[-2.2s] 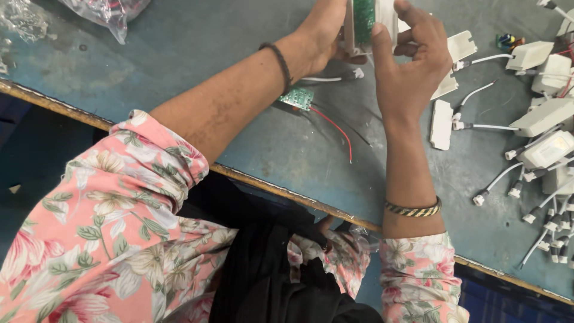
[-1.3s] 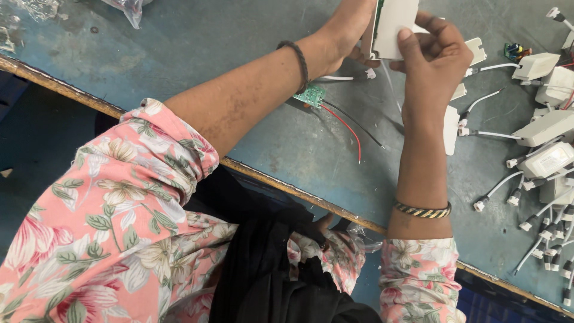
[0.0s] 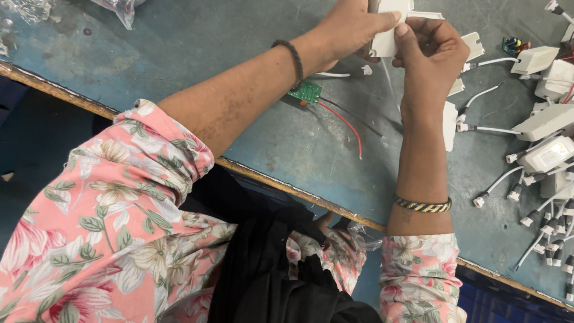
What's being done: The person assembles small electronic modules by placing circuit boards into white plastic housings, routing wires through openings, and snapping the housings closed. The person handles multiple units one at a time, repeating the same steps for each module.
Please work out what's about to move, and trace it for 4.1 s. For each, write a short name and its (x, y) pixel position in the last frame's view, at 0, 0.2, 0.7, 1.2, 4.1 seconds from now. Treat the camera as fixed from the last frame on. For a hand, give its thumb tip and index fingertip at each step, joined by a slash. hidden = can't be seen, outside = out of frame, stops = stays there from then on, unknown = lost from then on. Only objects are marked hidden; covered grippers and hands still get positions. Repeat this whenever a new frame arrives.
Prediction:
white plastic housing: (382, 32) (383, 33) (377, 38) (368, 37) hidden
white plastic lid: (389, 27) (389, 27) (386, 32) (376, 32) hidden
left hand: (396, 16)/(395, 22) (394, 17)/(392, 27) (382, 15)/(386, 24) (372, 10)/(377, 25) unknown
right hand: (400, 25)/(406, 24) (398, 26)/(405, 21) (404, 24)/(392, 18) (389, 36)/(385, 25) unknown

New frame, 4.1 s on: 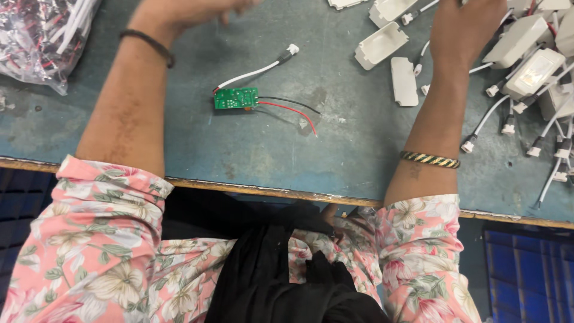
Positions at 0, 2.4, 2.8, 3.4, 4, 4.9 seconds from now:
green circuit board with wires: (236, 99) (442, 1) outside outside hidden hidden
white plastic housing: (392, 8) outside (312, 3) outside outside hidden

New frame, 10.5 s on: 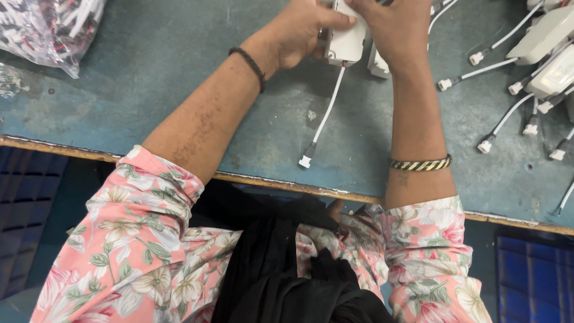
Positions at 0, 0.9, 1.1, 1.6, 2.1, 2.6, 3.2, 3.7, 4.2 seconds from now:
white plastic housing: (343, 38) (330, 14) (317, 15) outside outside outside (274, 22) (290, 13) outside
white plastic lid: (348, 32) (331, 12) (318, 13) outside outside outside (274, 19) (289, 11) outside
left hand: (351, 18)/(355, 10) outside outside outside outside outside outside outside outside
right hand: outside (330, 7)/outside (313, 14)/outside (301, 7)/outside (307, 7)/outside (295, 16)/outside (264, 51)/outside (284, 26)/outside (309, 1)/outside

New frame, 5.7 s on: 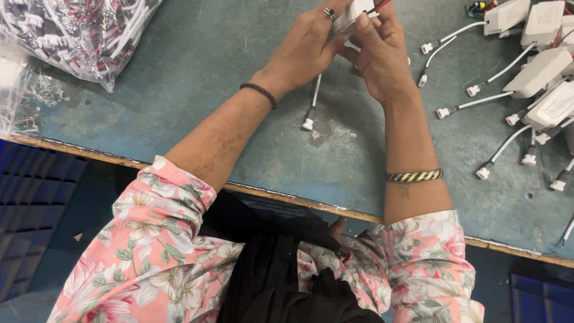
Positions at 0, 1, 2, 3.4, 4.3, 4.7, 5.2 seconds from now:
white plastic housing: (352, 18) (350, 34) (343, 45) (325, 41) (332, 47) (321, 48) (322, 51)
white plastic lid: (357, 20) (355, 36) (347, 48) (329, 41) (335, 48) (325, 49) (325, 50)
left hand: (351, 28)/(352, 8) (353, 34)/(344, 15) (351, 39)/(346, 25) (326, 12)/(328, 35) (338, 24)/(339, 44) (326, 25)/(327, 44) (326, 37)/(325, 44)
right hand: (364, 19)/outside (376, 6)/(359, 14) (357, 18)/(355, 19) (325, 41)/(344, 9) (332, 57)/(348, 31) (340, 35)/(345, 19) (336, 50)/(335, 22)

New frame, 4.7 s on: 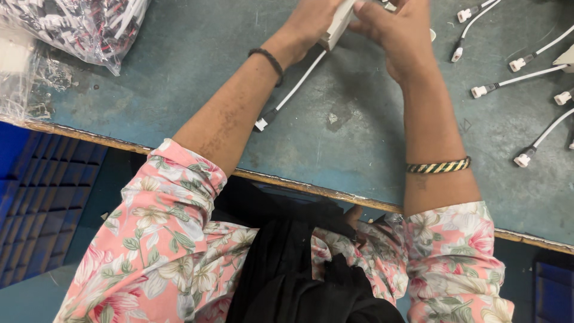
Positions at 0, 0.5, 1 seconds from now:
left hand: outside/(345, 17) (345, 9)/(344, 17) (350, 7)/(344, 22)
right hand: (360, 4)/outside (355, 21)/outside (355, 12)/(357, 4)

